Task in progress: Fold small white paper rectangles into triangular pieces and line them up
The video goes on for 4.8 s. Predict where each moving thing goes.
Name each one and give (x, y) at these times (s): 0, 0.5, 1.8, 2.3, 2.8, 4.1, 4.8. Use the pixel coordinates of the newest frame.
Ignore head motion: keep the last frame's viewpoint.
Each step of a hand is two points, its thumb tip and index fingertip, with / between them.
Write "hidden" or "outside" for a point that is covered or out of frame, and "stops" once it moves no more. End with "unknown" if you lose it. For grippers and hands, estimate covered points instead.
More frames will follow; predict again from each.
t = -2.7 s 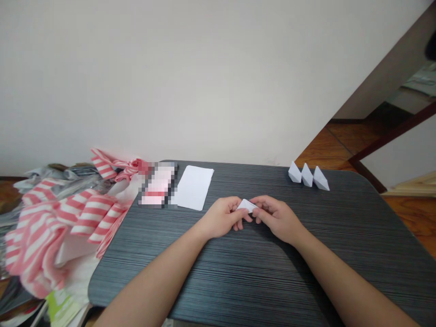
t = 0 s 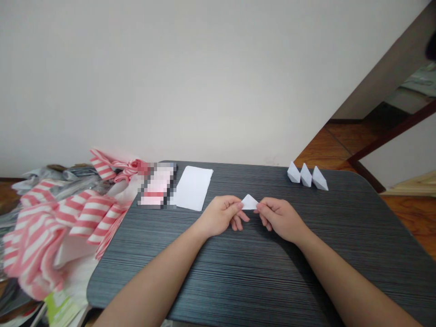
folded white paper boat: (249, 203) (247, 212) (249, 211) (249, 214) (247, 210) stops
left hand: (245, 203)/(247, 210) (246, 204)/(246, 211) (248, 208)/(246, 212) (249, 211)/(251, 220) (255, 220)/(252, 215) (251, 214)/(251, 212) (248, 210)/(251, 204)
right hand: (258, 206)/(258, 216) (256, 210)/(258, 222) (253, 211)/(248, 207) (251, 214)/(249, 206) (251, 215)/(250, 207) (252, 212)/(249, 208) (252, 208)/(251, 207)

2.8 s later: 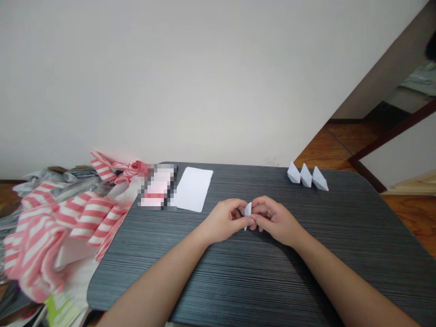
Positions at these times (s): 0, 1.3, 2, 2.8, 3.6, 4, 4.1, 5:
left hand: (256, 222)/(252, 217) (252, 216)/(252, 214) (249, 213)/(252, 206) (241, 204)/(245, 198) (249, 214)/(246, 210) (250, 218)/(250, 216) (250, 218)/(250, 221) (252, 217)/(249, 226)
right hand: (252, 217)/(251, 209) (252, 214)/(250, 210) (253, 210)/(252, 209) (257, 209)/(244, 201) (252, 215)/(248, 210) (253, 213)/(255, 222) stops

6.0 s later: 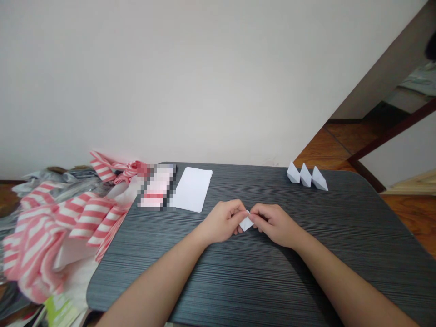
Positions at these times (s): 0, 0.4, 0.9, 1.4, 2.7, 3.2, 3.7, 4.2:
folded white paper boat: (247, 222) (246, 225) (249, 222) (247, 215) (248, 204) (249, 207) (250, 209) (250, 211)
left hand: (248, 213)/(247, 221) (248, 213)/(247, 222) (249, 213)/(247, 223) (244, 203)/(243, 211) (246, 207)/(247, 207) (245, 205)/(246, 210) (247, 210)/(248, 213) (248, 216)/(247, 224)
right hand: (251, 216)/(253, 224) (250, 220)/(254, 227) (252, 216)/(254, 221) (255, 209)/(256, 216) (263, 203)/(262, 204) (257, 209)/(256, 209) (255, 211)/(260, 221) (253, 215)/(253, 221)

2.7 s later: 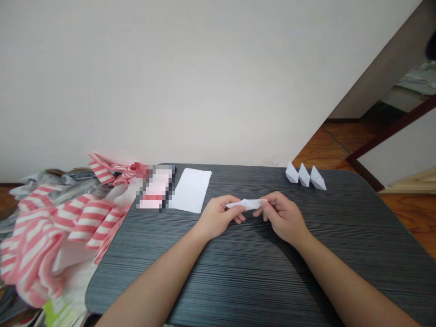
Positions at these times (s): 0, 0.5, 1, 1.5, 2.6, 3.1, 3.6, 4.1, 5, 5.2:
left hand: (245, 207)/(245, 207) (244, 205)/(245, 210) (245, 210)/(246, 213) (247, 216)/(246, 224) (246, 212)/(246, 222) (244, 207)/(246, 209) (243, 208)/(246, 211) (244, 211)/(248, 216) (241, 208)/(243, 216) (241, 209)/(243, 216)
right hand: (262, 203)/(261, 204) (255, 208)/(255, 209) (253, 211)/(258, 221) (251, 215)/(251, 221) (255, 209)/(257, 218) (254, 210)/(255, 218) (254, 210)/(255, 218) (255, 212)/(254, 218) (255, 211)/(250, 213) (255, 211)/(253, 209)

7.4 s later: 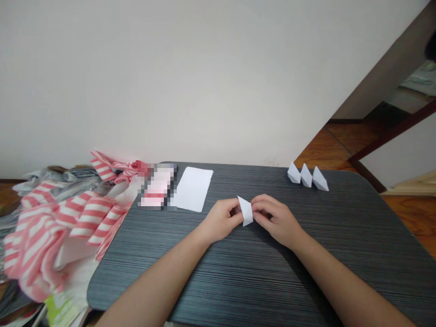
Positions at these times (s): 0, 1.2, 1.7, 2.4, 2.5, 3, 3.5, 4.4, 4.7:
folded white paper boat: (246, 211) (248, 205) (247, 206) (252, 192) (262, 183) (287, 170) (285, 171) stops
left hand: (247, 215)/(249, 217) (243, 207)/(246, 211) (241, 204)/(246, 206) (239, 202)/(244, 191) (241, 202)/(245, 193) (243, 204)/(248, 202) (243, 204)/(248, 203) (212, 187)/(213, 177) (206, 187)/(199, 178)
right hand: (255, 214)/(250, 214) (257, 211)/(256, 209) (256, 211)/(249, 208) (265, 202)/(259, 199) (274, 194)/(269, 190) (292, 181)/(288, 178) (288, 183)/(287, 179) (262, 203)/(256, 193) (264, 202)/(258, 194)

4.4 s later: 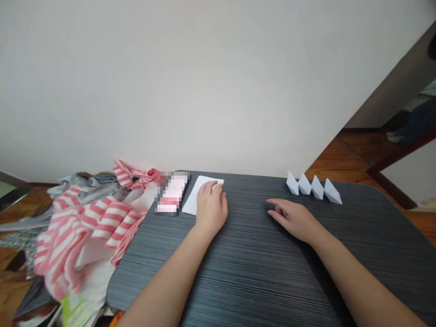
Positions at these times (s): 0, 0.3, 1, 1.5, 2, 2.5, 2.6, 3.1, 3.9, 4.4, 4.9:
white rectangular paper sheet: (202, 193) (203, 195) (228, 190) (261, 209) (261, 212) (259, 220) (260, 220) (258, 220) (264, 214) (263, 214) (270, 238)
left hand: (225, 195)/(226, 186) (218, 195)/(212, 186) (227, 191)/(231, 184) (247, 201)/(257, 200) (249, 206)/(252, 202) (243, 201)/(248, 197) (248, 206)/(248, 197) (249, 209)/(249, 202) (252, 209)/(253, 211) (250, 209)/(252, 214) (255, 224)/(249, 234)
right hand: (272, 213)/(266, 203) (274, 212)/(268, 204) (274, 211)/(268, 205) (271, 215)/(272, 221) (277, 211)/(274, 214) (279, 212)/(267, 213) (279, 212)/(267, 213) (278, 212)/(266, 210) (274, 209)/(269, 203) (273, 210)/(269, 203) (274, 213)/(264, 215)

